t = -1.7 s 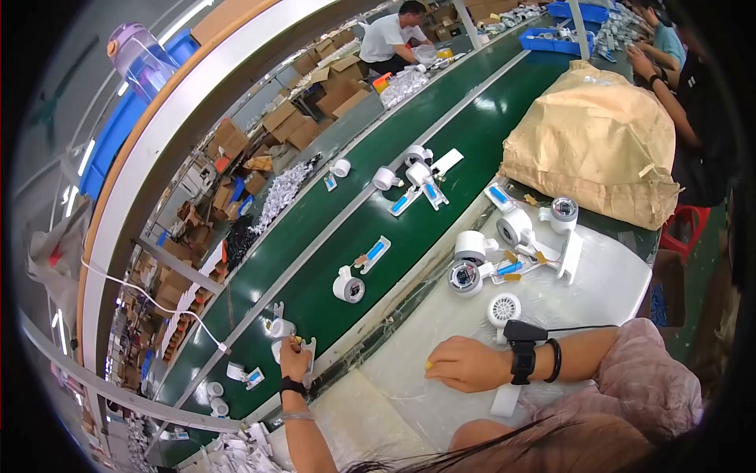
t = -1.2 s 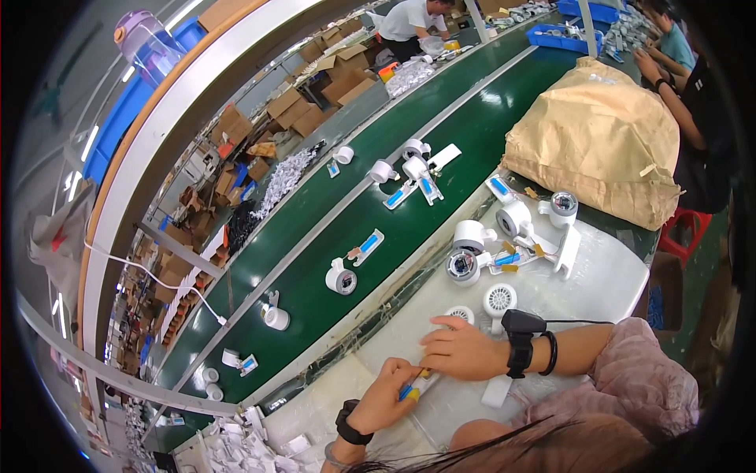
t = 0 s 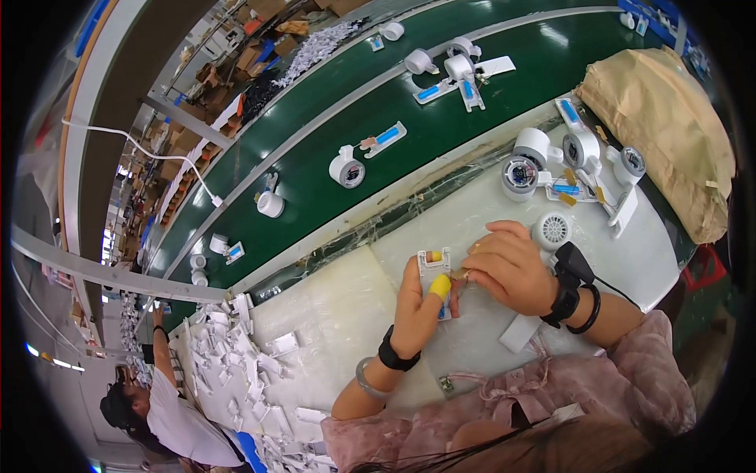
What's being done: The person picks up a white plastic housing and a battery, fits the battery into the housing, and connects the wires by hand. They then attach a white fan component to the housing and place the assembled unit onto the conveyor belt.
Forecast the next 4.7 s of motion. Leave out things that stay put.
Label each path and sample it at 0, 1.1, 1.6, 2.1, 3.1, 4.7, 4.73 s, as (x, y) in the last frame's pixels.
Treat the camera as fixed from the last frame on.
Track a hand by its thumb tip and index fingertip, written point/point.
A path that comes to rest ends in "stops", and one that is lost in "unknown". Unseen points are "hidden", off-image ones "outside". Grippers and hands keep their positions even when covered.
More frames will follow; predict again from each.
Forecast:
white fan unit with battery housing: (436, 277) (445, 279) (441, 283) (439, 288) (397, 249) (254, 243) (254, 243)
white fan unit with battery housing: (270, 200) (270, 200) (270, 200) (270, 200) (270, 200) (361, 335) (376, 347)
left hand: (444, 283)/(440, 258) (457, 298)/(454, 266) (455, 300)/(452, 268) (458, 299)/(458, 264) (367, 218)/(381, 214) (438, 294)/(422, 259) (447, 299)/(431, 263)

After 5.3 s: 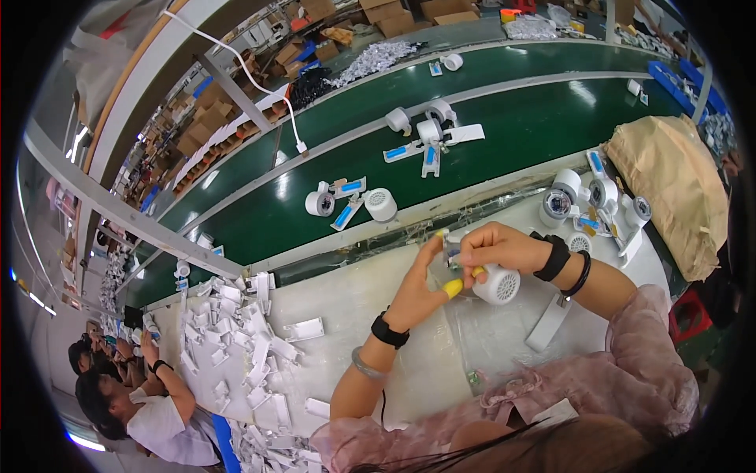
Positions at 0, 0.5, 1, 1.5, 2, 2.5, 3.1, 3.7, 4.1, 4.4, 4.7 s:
white fan unit with battery housing: (367, 208) (367, 208) (367, 208) (367, 208) (367, 208) (367, 208) (367, 208) (315, 225) (424, 210) (428, 214) (408, 220)
white fan unit with battery housing: (482, 274) (456, 271) (460, 264) (469, 248) (471, 248) (476, 249) (472, 245) (518, 108) stops
white fan unit with battery housing: (330, 197) (330, 197) (330, 197) (330, 197) (330, 197) (330, 197) (330, 197) (330, 197) (330, 197) (330, 197) (289, 216)
left hand: (451, 280)/(436, 236) (449, 272)/(447, 256) (446, 258)/(452, 248) (462, 280)/(465, 255) (469, 278)/(467, 254) (474, 278)/(467, 256) (464, 263)/(467, 253) (338, 225)/(310, 215) (419, 230)/(400, 201) (333, 208)/(318, 197) (314, 208)/(299, 201)
right hand: (463, 256)/(469, 270) (479, 265)/(478, 257) (478, 263)/(479, 256) (482, 269)/(478, 261) (487, 270)/(480, 263) (483, 270)/(482, 262) (480, 257)/(479, 252) (480, 194)/(478, 175) (467, 228)/(464, 220) (461, 252)/(441, 237) (423, 247)/(399, 228)

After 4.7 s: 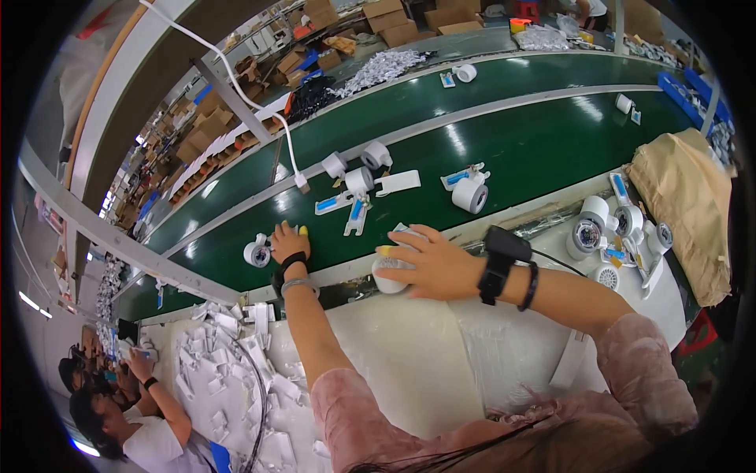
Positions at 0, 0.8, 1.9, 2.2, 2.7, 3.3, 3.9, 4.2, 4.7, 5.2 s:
white fan unit with battery housing: (392, 267) (523, 150) stops
white fan unit with battery housing: (262, 251) (342, 257) (529, 280) (518, 279) (507, 287) (503, 279) stops
left hand: (301, 230)/(285, 222) (334, 239)/(334, 230) (454, 287)/(439, 273) (455, 290)/(449, 275) (455, 279)/(462, 273) (474, 294)/(474, 269) (478, 296)/(477, 275) stops
right hand: (413, 292)/(383, 272) (458, 210)/(457, 190) (482, 268)/(482, 260) (482, 287)/(481, 274) (490, 280)/(489, 268) (493, 288)/(492, 280) stops

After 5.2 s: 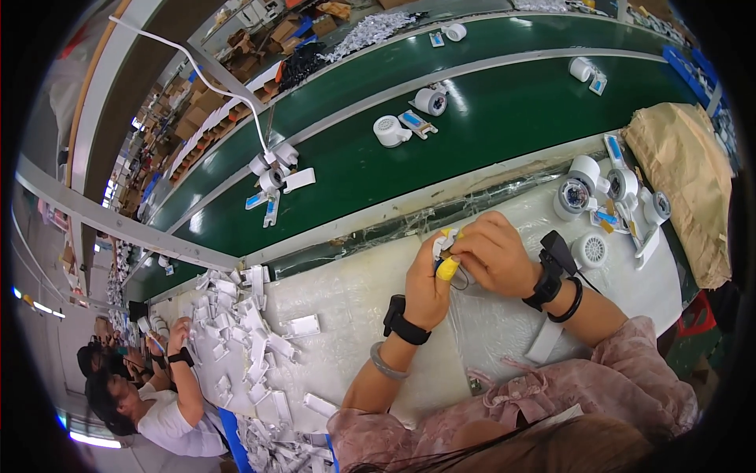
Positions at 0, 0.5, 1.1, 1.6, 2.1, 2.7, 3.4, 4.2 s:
white fan unit with battery housing: (445, 248) (448, 246) (450, 249) (450, 247) (453, 245) (455, 248) (462, 244) (461, 245)
left hand: (451, 259)/(442, 235) (453, 260)/(449, 232) (456, 261)/(449, 237) (464, 261)/(445, 230) (465, 260)/(448, 232) (457, 259)/(452, 236) (457, 242)/(464, 242) (443, 229)/(466, 234)
right hand: (461, 257)/(457, 248) (464, 260)/(461, 249) (466, 262)/(463, 250) (469, 261)/(466, 250) (469, 259)/(467, 248) (471, 258)/(468, 248) (455, 229)/(451, 218) (450, 205)/(438, 214)

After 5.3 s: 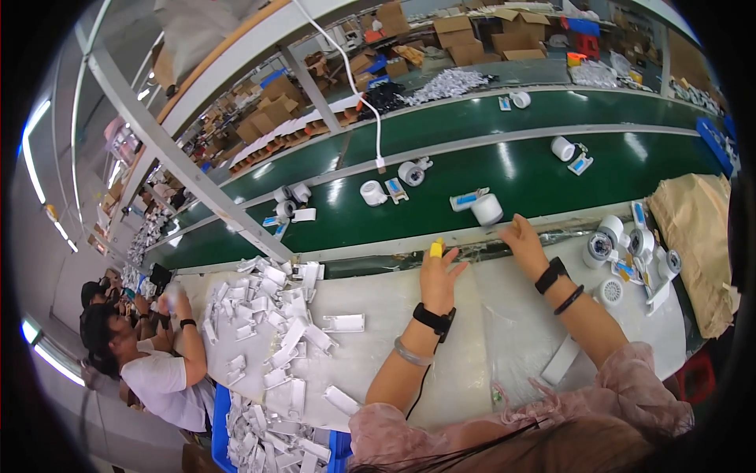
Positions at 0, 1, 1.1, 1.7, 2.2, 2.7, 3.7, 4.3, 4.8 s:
white fan unit with battery housing: (285, 215) (285, 215) (285, 215) (285, 215) (285, 215) (255, 216) (290, 217) (425, 272) (463, 270)
white fan unit with battery housing: (301, 200) (301, 200) (301, 200) (301, 200) (301, 200) (301, 200) (302, 191) (469, 320) (518, 352)
left hand: (435, 248)/(444, 241) (384, 242)/(390, 236) (380, 244)/(386, 239) (330, 222)/(326, 220) (294, 215)/(284, 214) (272, 206)/(254, 208) (307, 213)/(298, 212) (401, 262)/(397, 224) (247, 252)/(244, 251)
right hand: (501, 233)/(512, 216) (467, 278)/(464, 256) (468, 279)/(465, 257) (479, 290)/(475, 261) (489, 301)/(485, 269) (505, 316)/(504, 289) (520, 299)/(513, 271) (529, 299)/(517, 268) (534, 297)/(527, 271)

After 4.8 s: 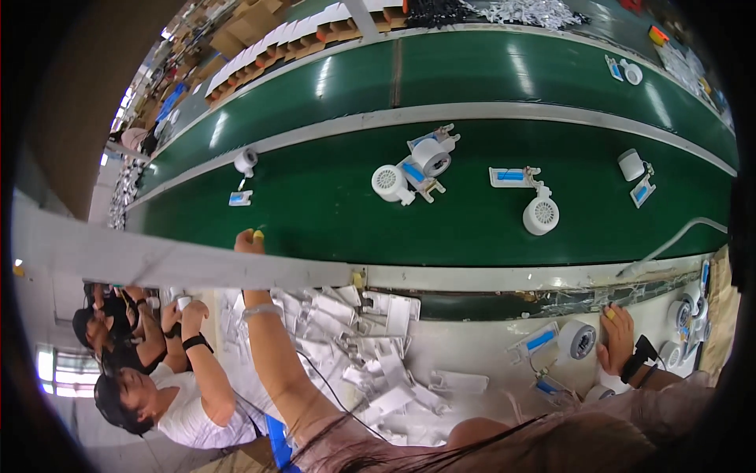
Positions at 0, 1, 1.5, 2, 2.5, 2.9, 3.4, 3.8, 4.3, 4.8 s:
white fan unit with battery housing: (431, 153) (431, 153) (431, 153) (431, 153) (364, 150) (348, 154) (407, 141) (401, 141) stops
white fan unit with battery housing: (244, 173) (231, 201) hidden hidden hidden hidden hidden hidden hidden hidden
white fan unit with battery housing: (635, 175) (635, 175) (635, 175) (635, 175) (635, 175) (635, 175) (635, 175) (549, 146) (601, 215) (631, 362)
left hand: (250, 238)/(245, 234) (200, 235)/(202, 226) (268, 299)/(259, 298) (432, 213)/(426, 197) (370, 160)/(362, 152) (370, 154)/(335, 157) (480, 133)/(466, 116) (578, 182)/(570, 167) (620, 227)/(617, 214) (658, 399)/(660, 383)
right hand: (600, 345)/(602, 318) (608, 352)/(614, 325) (604, 347)/(608, 319) (604, 346)/(607, 317) (600, 349)/(604, 321) (597, 350)/(601, 322) (597, 347)/(603, 320) (591, 342)/(597, 317) (614, 339)/(633, 309) (658, 376)/(666, 358)

